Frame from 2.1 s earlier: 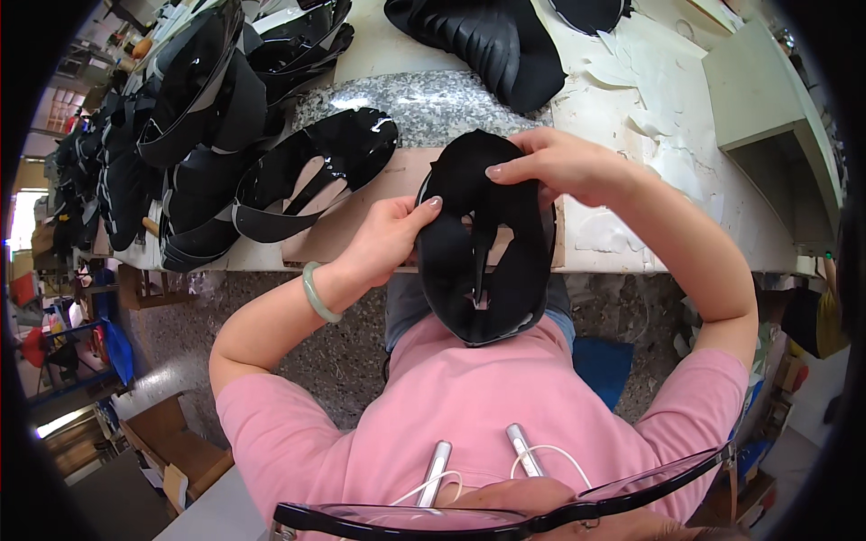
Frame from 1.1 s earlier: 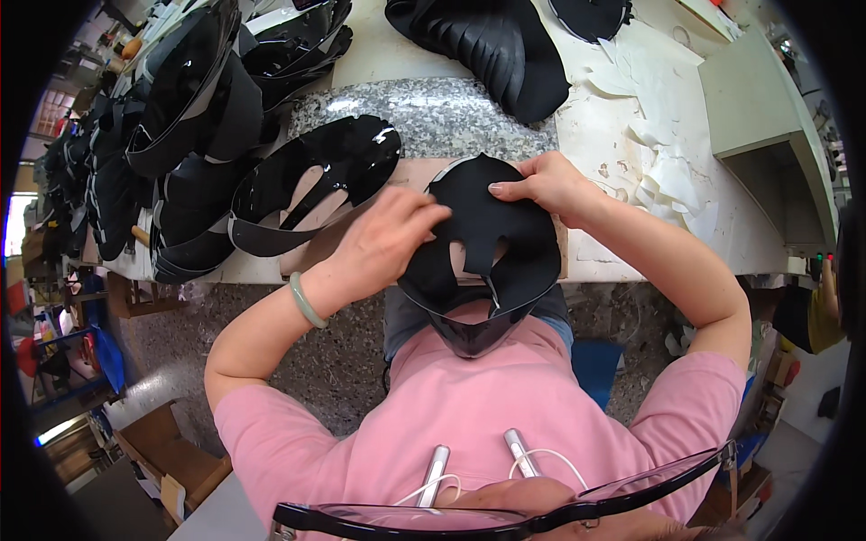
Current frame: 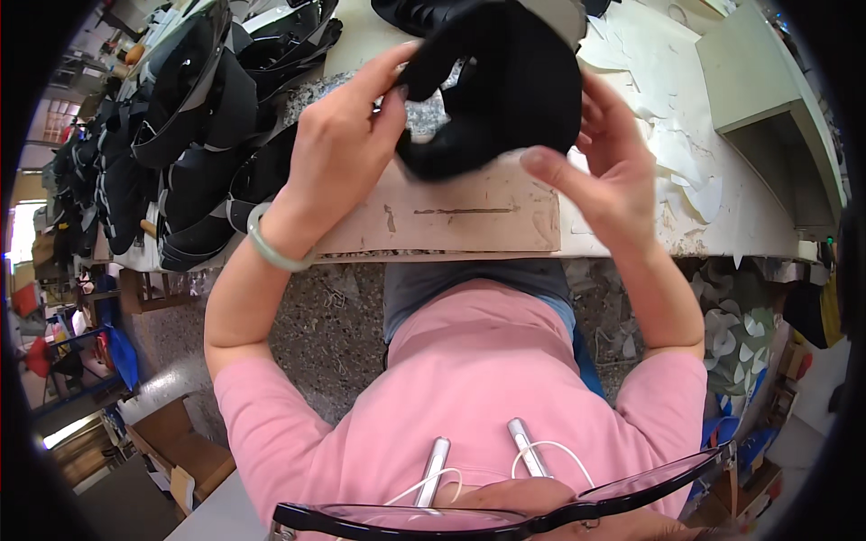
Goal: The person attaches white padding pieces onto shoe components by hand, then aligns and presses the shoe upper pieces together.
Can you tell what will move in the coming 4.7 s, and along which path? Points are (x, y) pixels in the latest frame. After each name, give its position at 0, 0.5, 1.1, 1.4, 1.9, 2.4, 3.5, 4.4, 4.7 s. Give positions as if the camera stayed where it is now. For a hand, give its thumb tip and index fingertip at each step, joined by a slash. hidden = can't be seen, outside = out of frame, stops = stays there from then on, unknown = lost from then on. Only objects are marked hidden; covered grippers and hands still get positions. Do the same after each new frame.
glossy black shoe upper with black lining: (498, 88) (489, 110) (506, 112) (526, 124) (508, 122) (506, 137) (484, 142) (475, 143) (469, 161)
left hand: (399, 102)/(410, 56) (403, 136)/(396, 82) (434, 121)/(415, 77) (449, 175)/(467, 137) (417, 205)/(419, 195) (417, 214)/(438, 185) (425, 224)/(445, 203) (467, 232)/(491, 201) (471, 252)/(496, 217)
right hand: (520, 161)/(549, 68) (499, 126)/(492, 102) (483, 127)/(520, 60) (501, 166)/(539, 120) (492, 140)/(495, 115) (490, 164)/(516, 124) (498, 172)/(513, 158) (519, 162)/(534, 148) (523, 176)/(531, 161)

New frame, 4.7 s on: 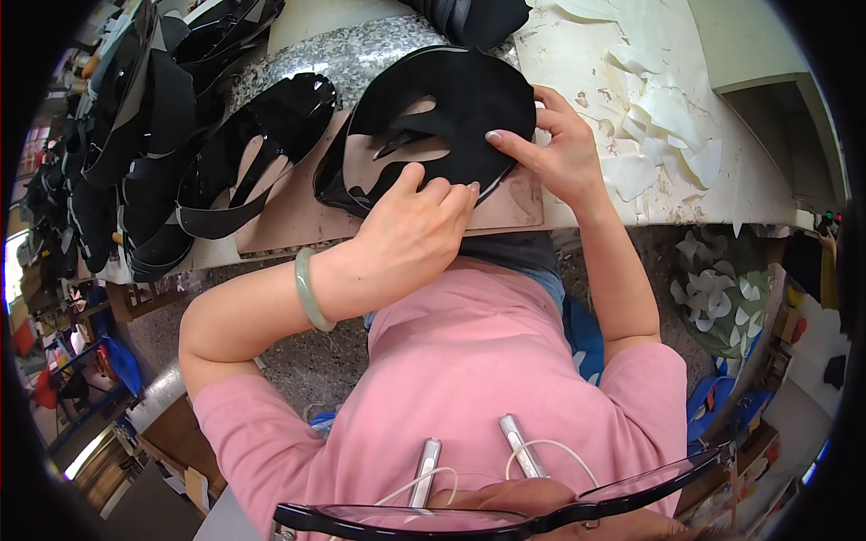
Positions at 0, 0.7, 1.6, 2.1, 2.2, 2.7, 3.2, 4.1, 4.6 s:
glossy black shoe upper with black lining: (433, 127) (444, 158) (418, 154) (422, 149) (422, 147) (418, 140) (397, 169) (392, 171) (332, 52)
left hand: (442, 230)/(468, 188) (458, 136)/(502, 98) (406, 93)/(397, 69) (390, 103)/(382, 81) (389, 101)/(383, 80) (374, 248)/(358, 208) (330, 290)/(338, 220) (417, 275)/(399, 241) (359, 142)/(366, 70)
right hand: (496, 139)/(506, 122) (500, 137)/(534, 92) (456, 190)/(447, 107) (478, 249)/(459, 158) (487, 240)/(465, 157) (450, 229)/(425, 144) (478, 201)/(459, 171) (485, 230)/(491, 188) (442, 120)/(441, 57)

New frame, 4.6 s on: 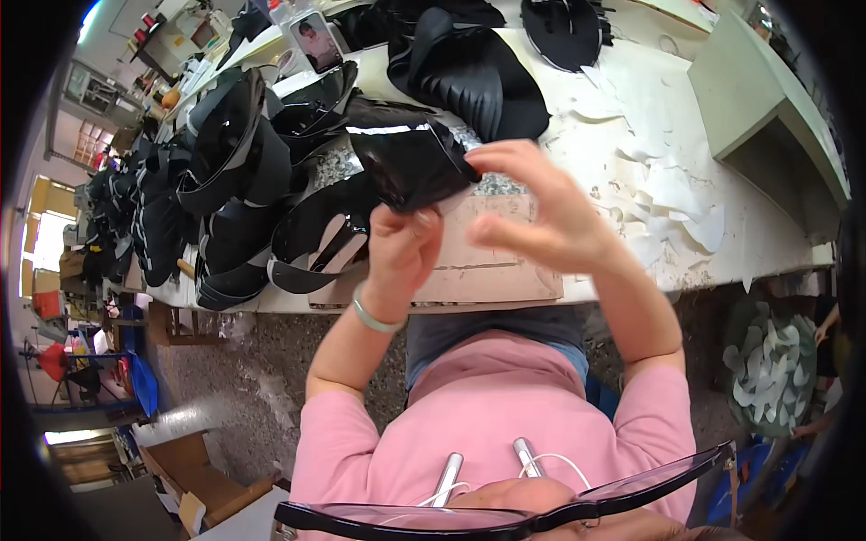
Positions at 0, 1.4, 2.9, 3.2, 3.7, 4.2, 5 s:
glossy black shoe upper with black lining: (410, 157) (454, 227) (452, 178) (447, 167) (437, 130) (467, 149) (464, 149)
left hand: (426, 222)/(431, 172) (455, 268)/(460, 241) (464, 237)/(459, 190) (448, 198)/(445, 152) (473, 173)/(471, 152) (463, 156)/(472, 136) (459, 120)/(455, 100)
right hand: (481, 210)/(480, 166) (518, 324)/(524, 303) (484, 210)/(481, 210) (484, 185)/(470, 177) (479, 205)/(489, 190) (506, 172)/(491, 157) (474, 150)/(473, 139)

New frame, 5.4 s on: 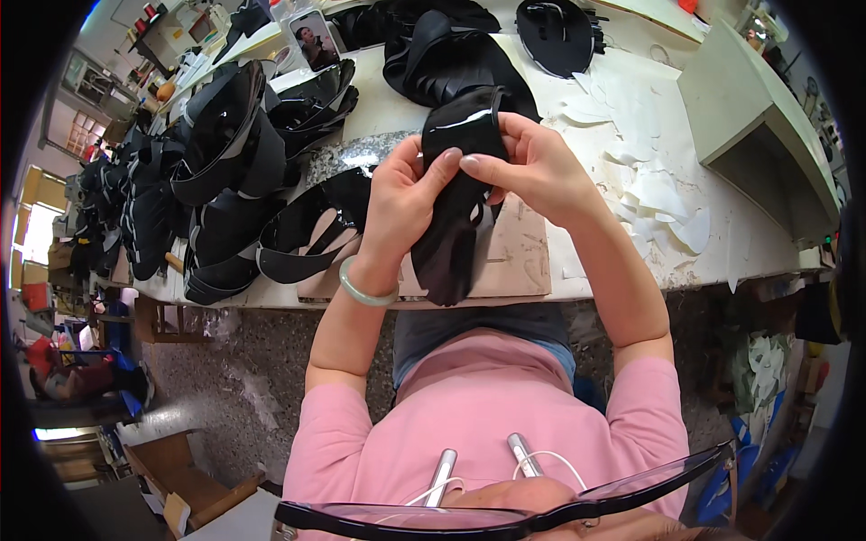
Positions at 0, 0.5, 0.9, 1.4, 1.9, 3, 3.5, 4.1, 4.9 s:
glossy black shoe upper with black lining: (457, 192) (465, 229) (468, 258) (502, 226) (439, 258) (488, 233) (480, 130) (468, 164) (528, 248)
left hand: (456, 155)/(455, 147) (445, 245)/(445, 225) (449, 284)/(448, 258) (452, 272)/(435, 242) (403, 262)/(373, 229) (429, 230)/(430, 198) (435, 168)/(423, 114) (460, 190)/(447, 196) (486, 241)/(475, 211)
right hand: (468, 154)/(470, 143) (507, 189)/(512, 176) (514, 296)/(544, 242) (553, 279)/(546, 238) (450, 363)/(435, 322) (459, 238)/(452, 214) (511, 117)/(487, 99) (503, 178)/(490, 144) (529, 274)/(550, 252)

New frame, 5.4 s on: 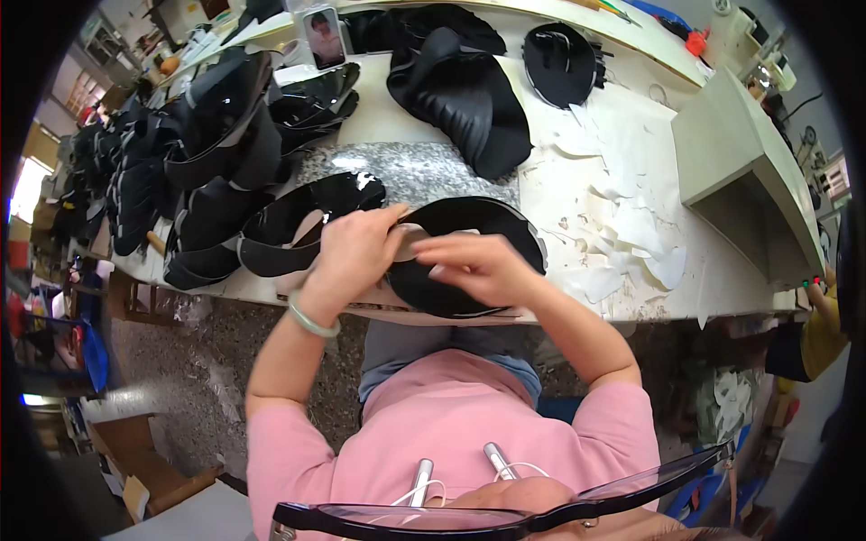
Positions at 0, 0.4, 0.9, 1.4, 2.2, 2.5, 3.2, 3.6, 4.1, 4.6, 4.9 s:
glossy black shoe upper with black lining: (467, 246) (464, 243) (481, 250) (464, 292) (458, 280) (437, 281) (449, 287) (452, 288) (458, 291) (459, 286) (495, 274)
left hand: (408, 232)/(405, 213) (439, 192)/(430, 177) (420, 207)/(402, 203) (441, 275)/(429, 251) (445, 211)/(453, 221) (452, 212)/(457, 225) (423, 298)/(459, 281) (446, 286)/(460, 248) (456, 273)/(469, 241) (451, 274)/(457, 227) (407, 224)/(451, 220)
right hand: (441, 273)/(425, 256) (451, 278)/(454, 224) (537, 284)/(555, 224) (486, 251)/(493, 188) (470, 236)/(466, 220) (478, 313)/(462, 310) (460, 227)/(464, 219) (468, 236)/(470, 226) (480, 210)/(479, 200) (524, 360)/(506, 310) (553, 270)/(537, 258)

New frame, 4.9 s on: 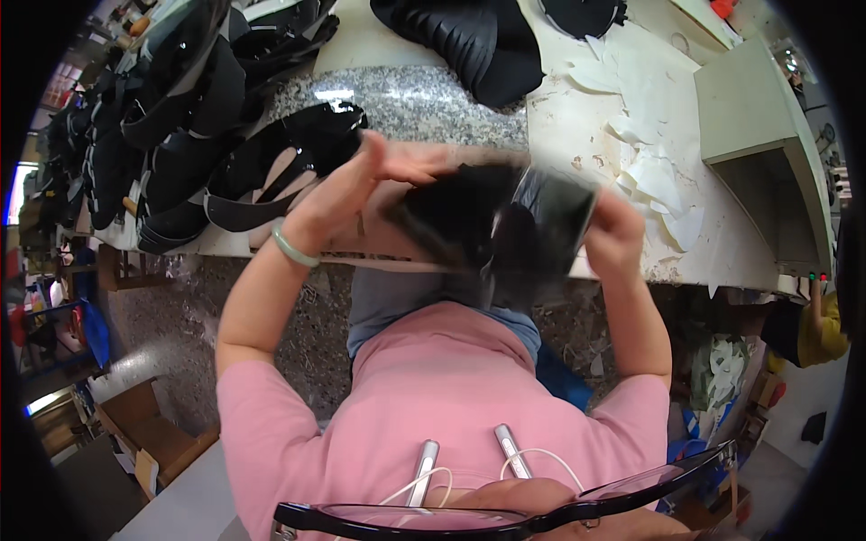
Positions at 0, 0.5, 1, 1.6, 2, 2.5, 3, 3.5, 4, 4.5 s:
glossy black shoe upper with black lining: (498, 227) (461, 183) (500, 201) outside (556, 19) outside outside stops
glossy black shoe upper: (284, 162) (284, 162) (284, 162) (284, 162) (284, 162) (284, 162) (284, 162) (280, 166) (358, 168) (512, 125)
black lined shoe upper: (583, 14) (583, 14) (583, 14) (583, 14) (549, 20) outside outside stops
left hand: (386, 161)/(443, 155) (430, 223)/(435, 200) (470, 255)/(470, 262) (441, 231)/(440, 229) (420, 228)/(422, 230) (401, 239)/(407, 239) (425, 226)/(429, 221) (317, 221)/(304, 202) (297, 247)/(267, 170) (425, 228)/(428, 189)
right hand: (564, 218)/(546, 203) (508, 204)/(492, 200) (560, 225)/(555, 211) (577, 11)/(582, 16) (588, 8)/outside outside outside (355, 155)/(332, 129) (413, 151)/(362, 146) (593, 172)/(599, 151)

